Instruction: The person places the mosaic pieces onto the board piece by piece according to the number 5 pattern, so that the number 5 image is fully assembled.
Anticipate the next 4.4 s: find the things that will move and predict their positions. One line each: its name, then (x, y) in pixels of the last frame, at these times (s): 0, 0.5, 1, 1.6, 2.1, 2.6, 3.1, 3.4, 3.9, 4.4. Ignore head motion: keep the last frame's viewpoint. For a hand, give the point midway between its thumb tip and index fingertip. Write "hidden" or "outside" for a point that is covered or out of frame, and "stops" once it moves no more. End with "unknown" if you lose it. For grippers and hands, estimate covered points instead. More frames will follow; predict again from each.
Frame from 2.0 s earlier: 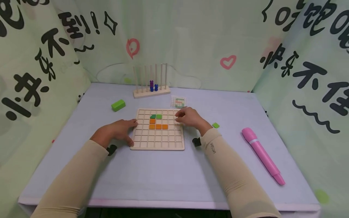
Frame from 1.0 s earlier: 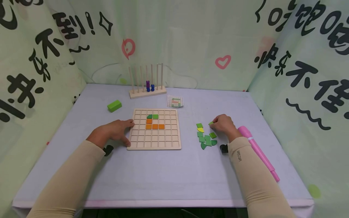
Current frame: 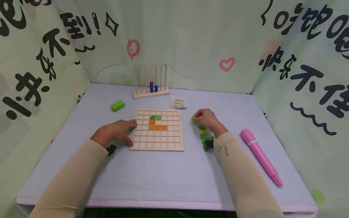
light green square tile: (193, 119) (170, 115) (163, 117) stops
light green square tile: hidden hidden hidden hidden hidden hidden (202, 127) (203, 126) (203, 126) (196, 118)
right hand: (198, 118) (176, 115) (170, 115) (169, 116) (179, 117) (203, 122) (208, 127) (208, 126) (208, 127) (202, 118)

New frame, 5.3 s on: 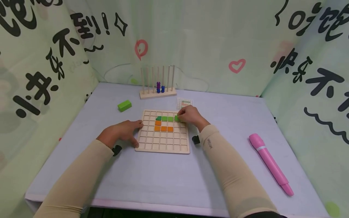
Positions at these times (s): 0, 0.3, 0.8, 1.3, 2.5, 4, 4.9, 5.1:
yellow quarter-circle tile: hidden hidden hidden hidden (213, 133) (177, 127) stops
right hand: (182, 116) (182, 117) (182, 118) (200, 124) (216, 134) (182, 128) stops

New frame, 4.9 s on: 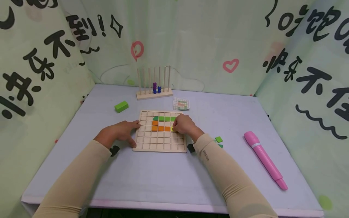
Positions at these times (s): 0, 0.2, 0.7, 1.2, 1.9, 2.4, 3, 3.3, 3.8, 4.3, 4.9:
green square tile: hidden hidden hidden (205, 137) (206, 137) (200, 137) (178, 134) (174, 133) stops
right hand: (178, 129) (178, 128) (194, 130) (210, 136) (210, 137) (205, 136) (183, 133) (180, 132) (178, 133) (180, 133) (202, 133)

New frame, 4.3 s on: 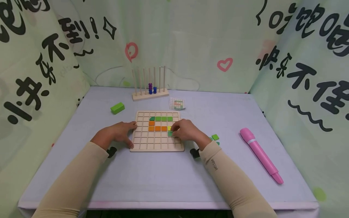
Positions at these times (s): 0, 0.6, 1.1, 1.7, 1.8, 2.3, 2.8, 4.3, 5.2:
green square tile: hidden hidden (211, 139) (211, 139) (211, 139) (210, 139) (193, 134) (170, 140) (171, 140)
right hand: (177, 132) (198, 132) (213, 137) (214, 139) (215, 139) (214, 137) (198, 134) (175, 138) (204, 136)

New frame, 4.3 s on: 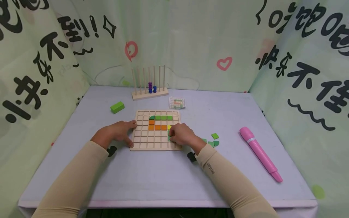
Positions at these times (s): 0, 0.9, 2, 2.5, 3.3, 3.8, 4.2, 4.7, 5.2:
dark green quarter-circle tile: (216, 144) hidden (218, 143) (207, 141) (171, 143) stops
right hand: (175, 138) (204, 135) (222, 143) (212, 139) (178, 141) (175, 143) (174, 143) (184, 140) (204, 138)

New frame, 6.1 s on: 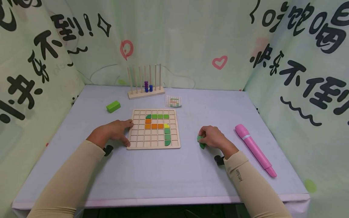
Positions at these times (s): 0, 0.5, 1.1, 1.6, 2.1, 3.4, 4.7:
green square tile: (200, 139) (195, 137) (167, 138) (160, 143) stops
right hand: (204, 138) (200, 135) (173, 137) (166, 141) (165, 142) (203, 138) (210, 140)

